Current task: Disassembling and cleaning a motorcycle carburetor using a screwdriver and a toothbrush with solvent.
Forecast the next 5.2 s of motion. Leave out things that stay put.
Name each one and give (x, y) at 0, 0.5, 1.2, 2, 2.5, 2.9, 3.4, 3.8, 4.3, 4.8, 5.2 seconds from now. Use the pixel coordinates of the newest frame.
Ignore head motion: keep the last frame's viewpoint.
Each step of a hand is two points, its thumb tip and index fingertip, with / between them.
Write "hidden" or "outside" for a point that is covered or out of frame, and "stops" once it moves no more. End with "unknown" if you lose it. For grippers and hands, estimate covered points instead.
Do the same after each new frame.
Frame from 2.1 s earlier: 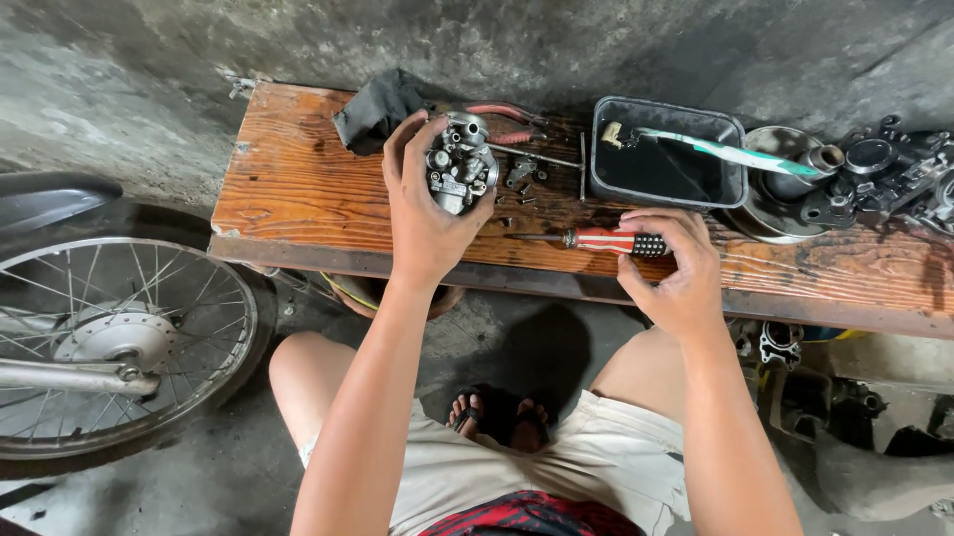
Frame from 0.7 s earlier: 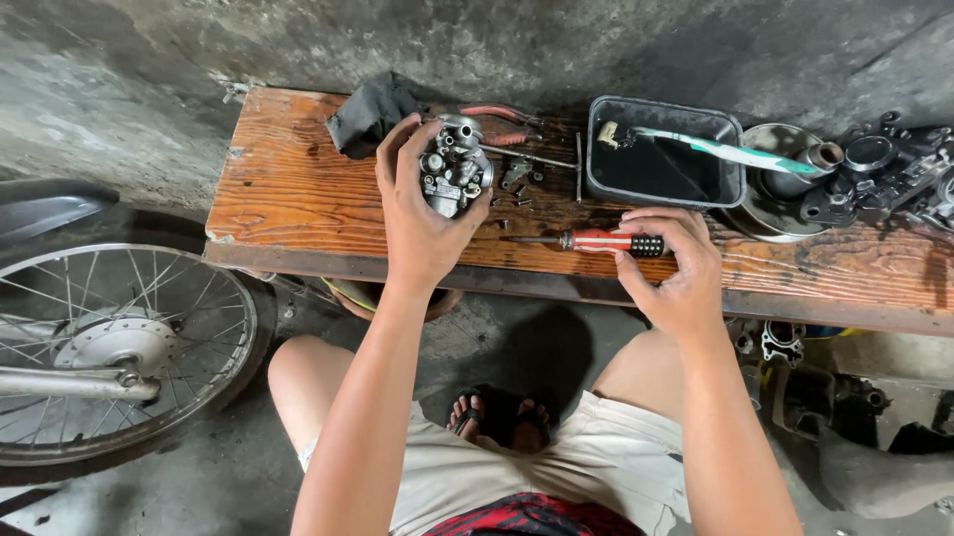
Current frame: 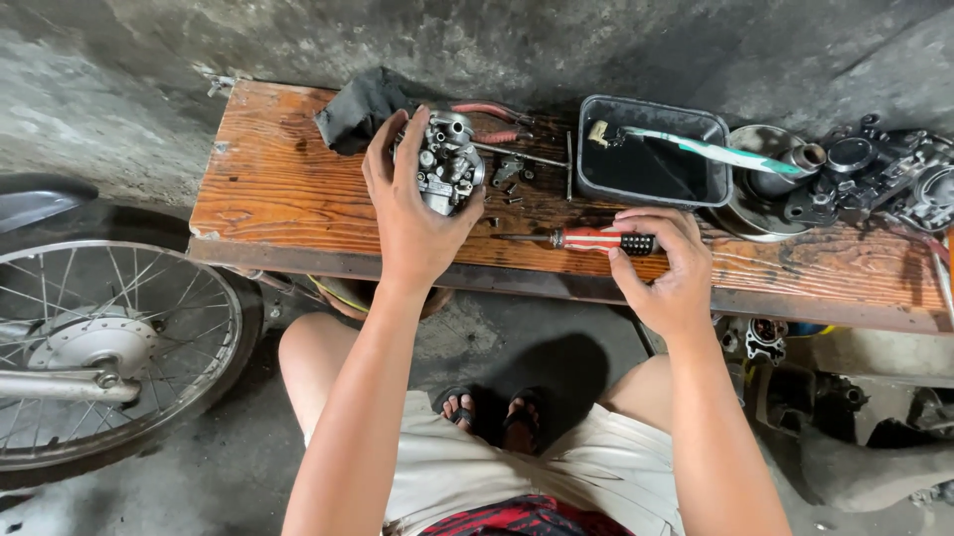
silver carburetor body: (446, 161) (413, 155) (425, 146) (474, 172) (473, 156) (473, 156) (473, 156) (474, 159) (444, 169) (479, 172) (484, 158)
left hand: (481, 189)/(427, 109) (409, 170)/(379, 124) (437, 162)/(391, 120) (526, 172)/(508, 122) (522, 136)/(520, 137) (515, 133)/(518, 134) (457, 70)/(413, 42) (489, 200)/(458, 96) (414, 159)/(409, 110) (452, 158)/(439, 107) (471, 161)/(418, 122)
right hand: (612, 242)/(615, 227) (613, 241)/(618, 227) (616, 238)/(617, 226) (633, 238)/(634, 226) (662, 245)/(663, 231) (661, 246)/(660, 234) (653, 245)/(656, 233) (652, 243)/(653, 233) (657, 233)/(649, 236) stops

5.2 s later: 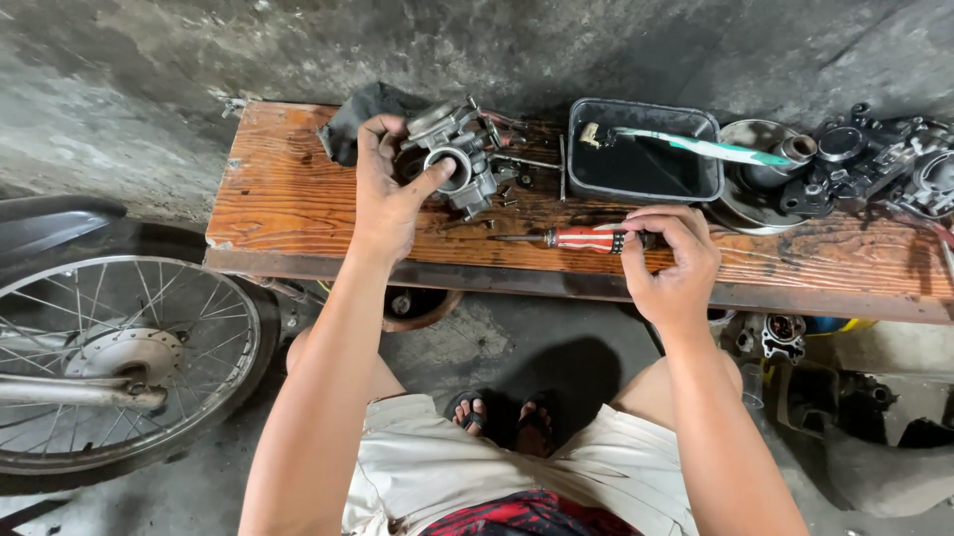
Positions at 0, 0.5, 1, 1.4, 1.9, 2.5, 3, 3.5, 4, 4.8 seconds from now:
silver carburetor body: (459, 158) (437, 163) (416, 161) (416, 149) (428, 142) (448, 150) (440, 148) (440, 145) (443, 147) (443, 157)
green and white toothbrush: (704, 147) (704, 147) (704, 147) (704, 147) (704, 147) (704, 147) (680, 137) (698, 136) (695, 170) (689, 182)
left hand: (454, 163)/(404, 128) (425, 184)/(404, 111) (401, 206)/(376, 124) (433, 182)/(376, 129) (441, 178)/(385, 115) (463, 183)/(400, 136) (465, 178)/(399, 130) (461, 170)/(397, 124) (463, 168)/(397, 125) (448, 173)/(403, 134)
right hand: (635, 226)/(624, 230) (634, 228)/(625, 232) (637, 227)/(627, 231) (626, 228)/(622, 229) (628, 227)/(620, 229) (649, 223)/(646, 220) (702, 151)/(711, 131) (720, 159)/(721, 139) (714, 190)/(714, 169) (740, 192)/(721, 173)

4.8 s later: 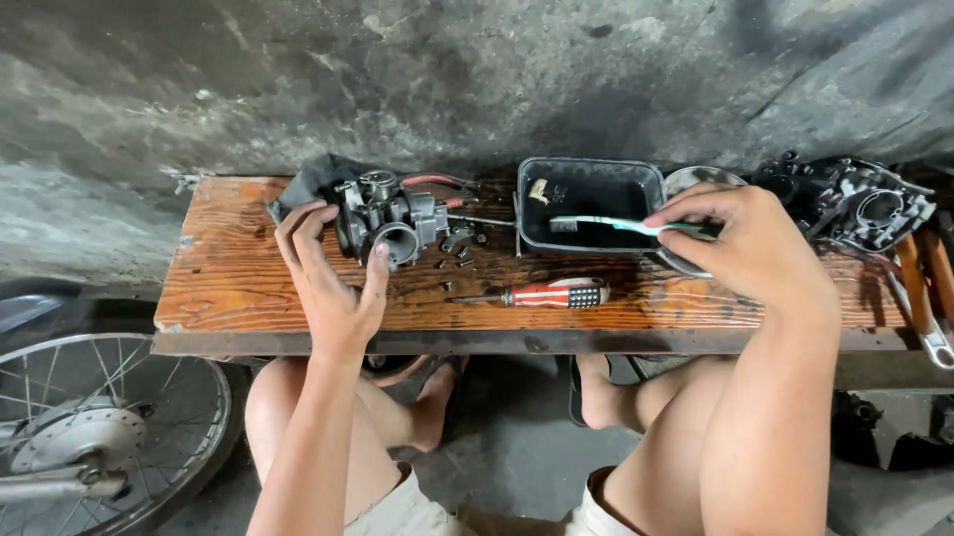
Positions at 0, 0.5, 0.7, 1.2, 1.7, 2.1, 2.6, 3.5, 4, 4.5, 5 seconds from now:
green and white toothbrush: (632, 225) (660, 194) (669, 192) (688, 202) (659, 216) (666, 230) (671, 239) (670, 233) (673, 234) (669, 236) (662, 215)
plastic solvent tub: (590, 205) (590, 205) (590, 205) (599, 197) (603, 197) (602, 206) (604, 214) (608, 221) (608, 221) (602, 220) (598, 197)
left hand: (383, 243)/(334, 209) (397, 243)/(363, 218) (479, 254)/(474, 224) (531, 204)/(523, 195) (535, 203)/(527, 179) (536, 213)/(526, 189) (538, 217)/(529, 190) (633, 169)/(586, 181) (607, 157)/(606, 160) (569, 190)/(582, 181) (558, 220)/(565, 215)
right hand: (671, 242)/(652, 224) (691, 169)/(690, 160) (714, 160)/(693, 171) (745, 174)/(721, 182) (712, 208)/(697, 206) (722, 226)/(703, 224) (727, 231)/(706, 231) (718, 221)/(697, 225) (721, 220)/(697, 225) (727, 224)/(703, 226) (715, 202)/(694, 206)

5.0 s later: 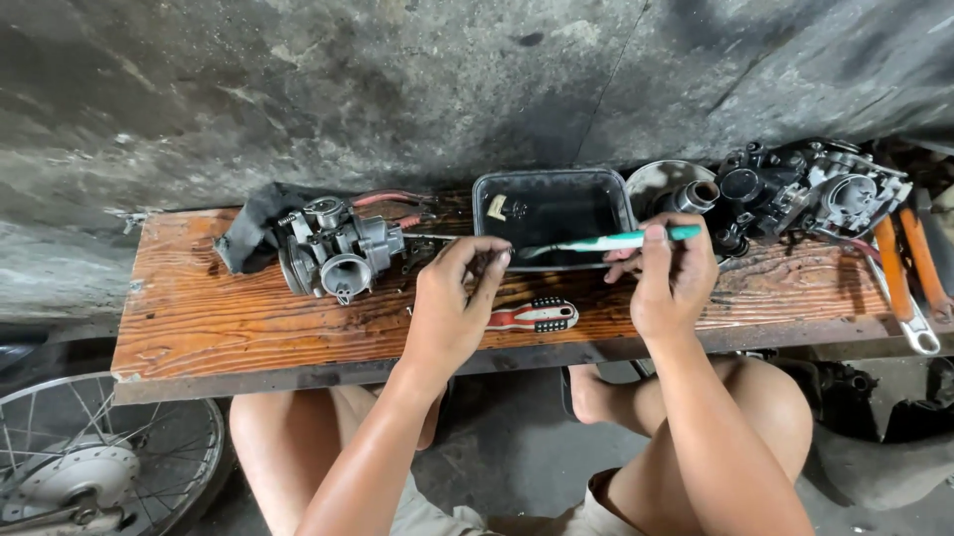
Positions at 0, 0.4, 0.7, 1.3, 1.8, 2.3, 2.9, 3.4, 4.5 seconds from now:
green and white toothbrush: (611, 241) (602, 234) (600, 235) (631, 222) (626, 222) (620, 218) (624, 227) (620, 230) (630, 189)
small metal carburetor fitting: hidden hidden hidden hidden hidden hidden hidden (529, 234) (529, 199)
left hand: (501, 259)/(510, 251) (455, 248)/(463, 232) (429, 257)/(450, 243) (502, 247)/(515, 231) (483, 228)/(491, 230) (489, 235)/(491, 226) (521, 254)/(515, 237) (543, 246)/(534, 223) (533, 217)/(526, 178)
right hand: (663, 225)/(644, 228) (657, 214)/(638, 218) (647, 214)/(631, 223) (691, 203)/(669, 208) (674, 204)/(656, 209) (646, 202)/(642, 207) (643, 216)/(647, 217) (670, 222)/(666, 223) (683, 176)/(664, 178)

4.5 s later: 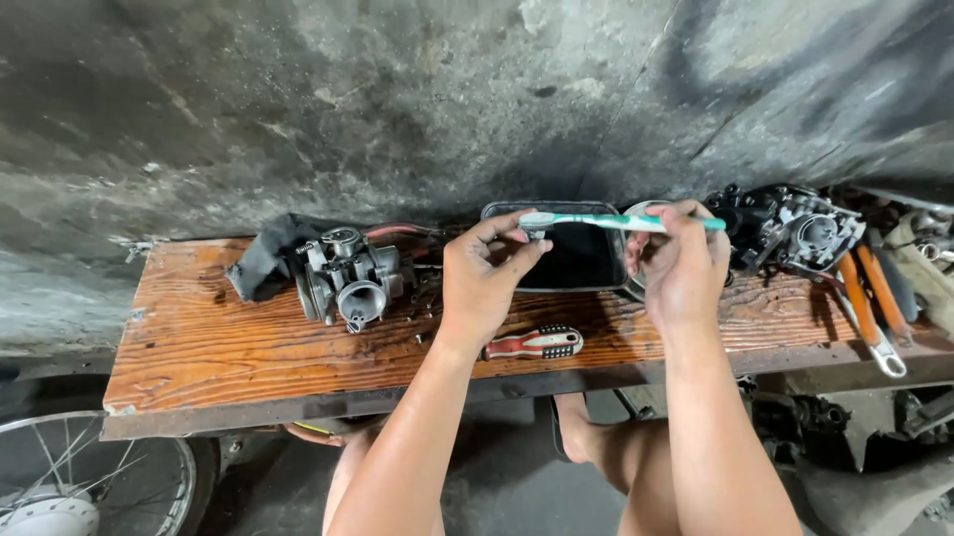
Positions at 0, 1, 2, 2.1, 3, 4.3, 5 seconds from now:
green and white toothbrush: (623, 222) (632, 241) (620, 249) (619, 247) (625, 240) (632, 241) (618, 244)
left hand: (539, 249)/(531, 216) (528, 243)/(519, 204) (524, 247)/(526, 215) (524, 248)/(529, 216) (516, 231)/(523, 217) (533, 236)/(524, 203) (534, 241)/(527, 214)
right hand: (669, 209)/(652, 212) (676, 238)/(663, 235) (662, 245)/(650, 245) (653, 247)/(644, 245) (665, 243)/(652, 239) (670, 238)/(659, 238) (652, 245)/(642, 242)

